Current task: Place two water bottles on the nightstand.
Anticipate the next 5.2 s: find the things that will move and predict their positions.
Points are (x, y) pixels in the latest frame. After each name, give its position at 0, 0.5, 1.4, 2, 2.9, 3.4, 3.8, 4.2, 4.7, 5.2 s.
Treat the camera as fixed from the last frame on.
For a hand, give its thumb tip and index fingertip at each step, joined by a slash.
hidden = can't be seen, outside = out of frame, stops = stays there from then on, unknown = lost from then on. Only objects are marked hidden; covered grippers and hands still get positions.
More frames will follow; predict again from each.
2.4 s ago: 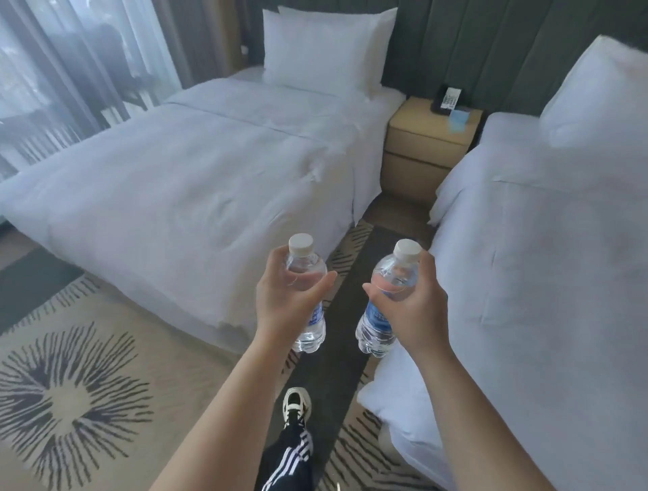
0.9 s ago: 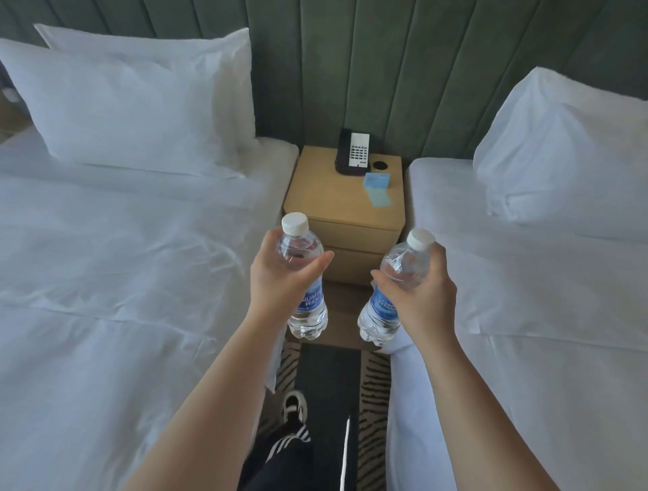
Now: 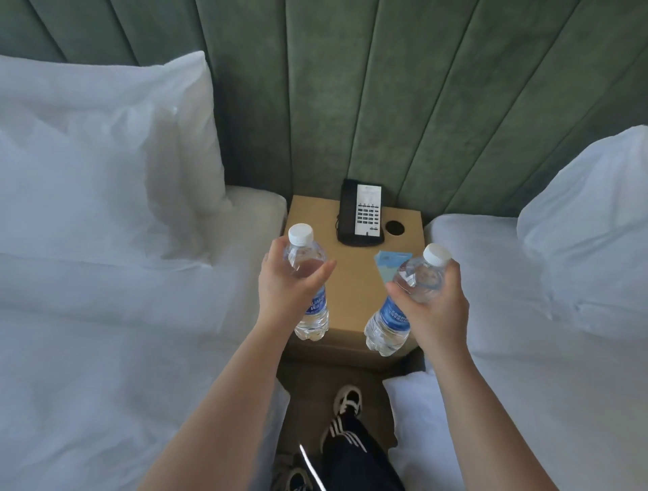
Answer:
clear water bottle with blue label: (307, 282) (321, 185) (308, 178) (310, 179) (312, 171) stops
clear water bottle with blue label: (405, 301) (403, 192) (387, 178) (384, 177) (416, 182) stops
left hand: (335, 262)/(302, 241) (335, 172)/(315, 161) (317, 176)/(304, 168) (316, 171)/(305, 170) (320, 161)/(304, 162) (317, 167)/(302, 162) (318, 167)/(303, 163) (321, 165)/(306, 166) (319, 164)/(301, 162) (318, 170)/(298, 163)
right hand: (386, 282)/(425, 257) (388, 193)/(412, 175) (379, 180)/(399, 168) (378, 179)/(397, 168) (411, 176)/(428, 177) (420, 186)/(424, 180) (422, 183)/(430, 179) (419, 181)/(426, 179) (423, 182)/(433, 177) (414, 181)/(426, 180)

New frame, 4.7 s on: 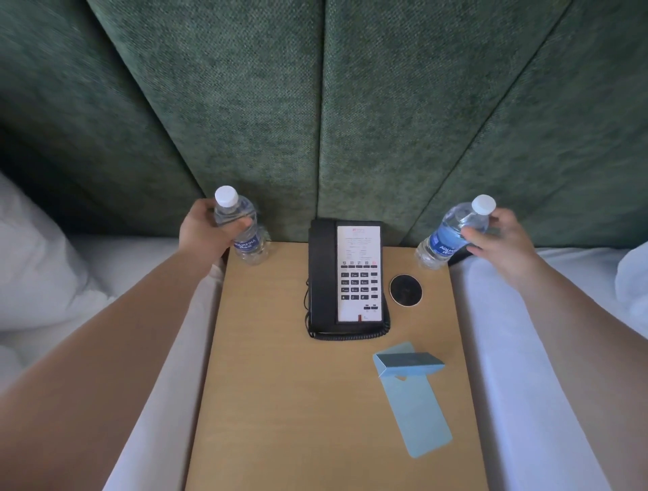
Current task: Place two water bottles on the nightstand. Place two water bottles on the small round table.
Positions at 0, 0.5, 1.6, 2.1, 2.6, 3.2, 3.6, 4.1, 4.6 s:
left hand: (252, 220)/(223, 206) (256, 222)/(217, 209) (282, 289)/(237, 232) outside/(375, 379) outside unknown
right hand: (460, 229)/(476, 214) (441, 228)/(462, 218) (529, 262)/(554, 222) outside/(625, 458) outside unknown

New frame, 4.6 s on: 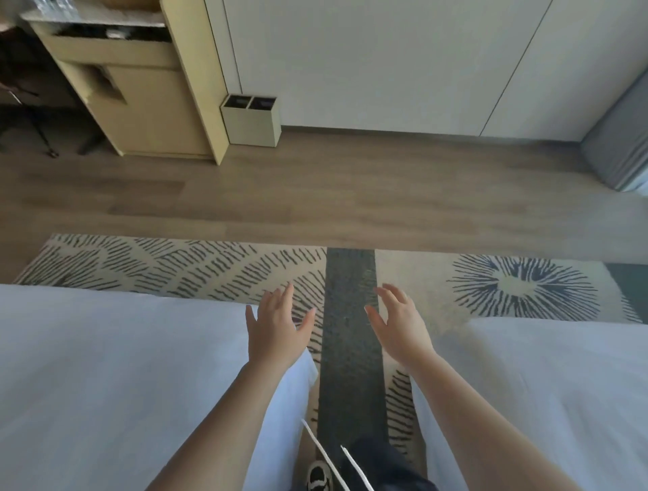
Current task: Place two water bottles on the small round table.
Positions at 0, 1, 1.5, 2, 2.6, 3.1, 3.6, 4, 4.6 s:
clear water bottle with blue label: (47, 6) (47, 6) (47, 6) (47, 6) (47, 6) (47, 6) (47, 6) outside outside
clear water bottle with blue label: (67, 6) (67, 6) (67, 6) (67, 6) (67, 6) (67, 6) (67, 6) outside outside
left hand: (311, 307)/(290, 281) (229, 130)/(207, 130) (128, 91)/(106, 90) (76, 68)/(56, 67) (40, 21)/(23, 18) (23, 2)/outside outside outside outside
right hand: (367, 304)/(374, 285) (263, 120)/(262, 117) (163, 90)/(163, 87) (103, 67)/(106, 66) (64, 23)/(69, 23) outside outside outside outside

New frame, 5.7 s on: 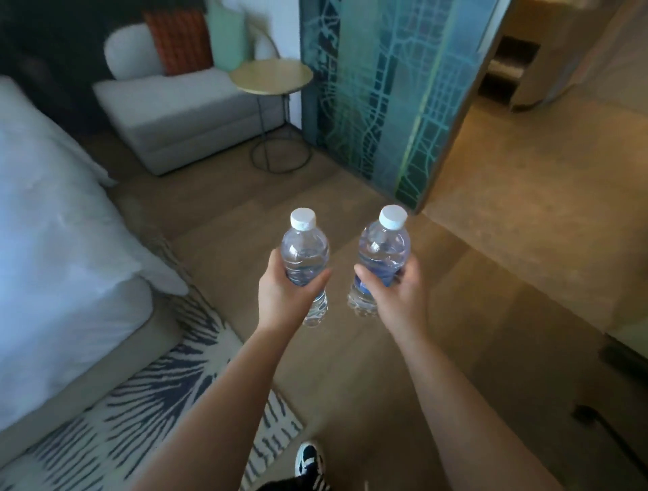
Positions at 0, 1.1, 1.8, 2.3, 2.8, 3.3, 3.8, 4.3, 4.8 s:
clear water bottle with blue label: (307, 266) (251, 78) (224, 33) (230, 32) (250, 20) (270, 36) (281, 42) (278, 37) (279, 35)
clear water bottle with blue label: (379, 261) (284, 67) (255, 32) (258, 32) (272, 23) (288, 32) (297, 46) (292, 38) (292, 36)
left hand: (328, 274)/(302, 256) (264, 74)/(245, 71) (233, 32)/(220, 29) (237, 30)/(226, 26) (256, 17)/(250, 17) (271, 34)/(271, 31) (285, 41)/(281, 38) (276, 24)/(280, 30) (278, 27)/(283, 29)
right hand: (355, 267)/(382, 243) (275, 72)/(284, 61) (246, 32)/(256, 28) (251, 28)/(262, 30) (266, 21)/(275, 21) (281, 31)/(290, 33) (291, 48)/(300, 47) (288, 31)/(305, 37) (292, 31)/(300, 32)

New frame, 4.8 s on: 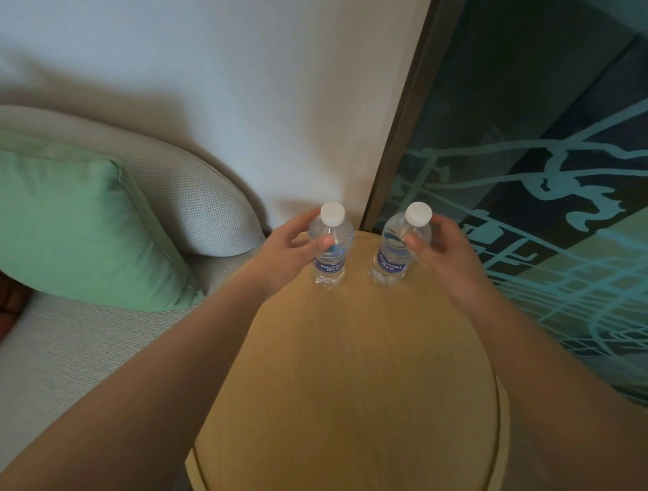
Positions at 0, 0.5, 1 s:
clear water bottle with blue label: (330, 244) (339, 233) (345, 225)
clear water bottle with blue label: (401, 244) (397, 236) (390, 225)
left hand: (336, 236)/(329, 209) (353, 222)/(326, 212) (357, 215)/(330, 207)
right hand: (405, 234)/(419, 212) (388, 233)/(414, 204) (380, 221)/(405, 193)

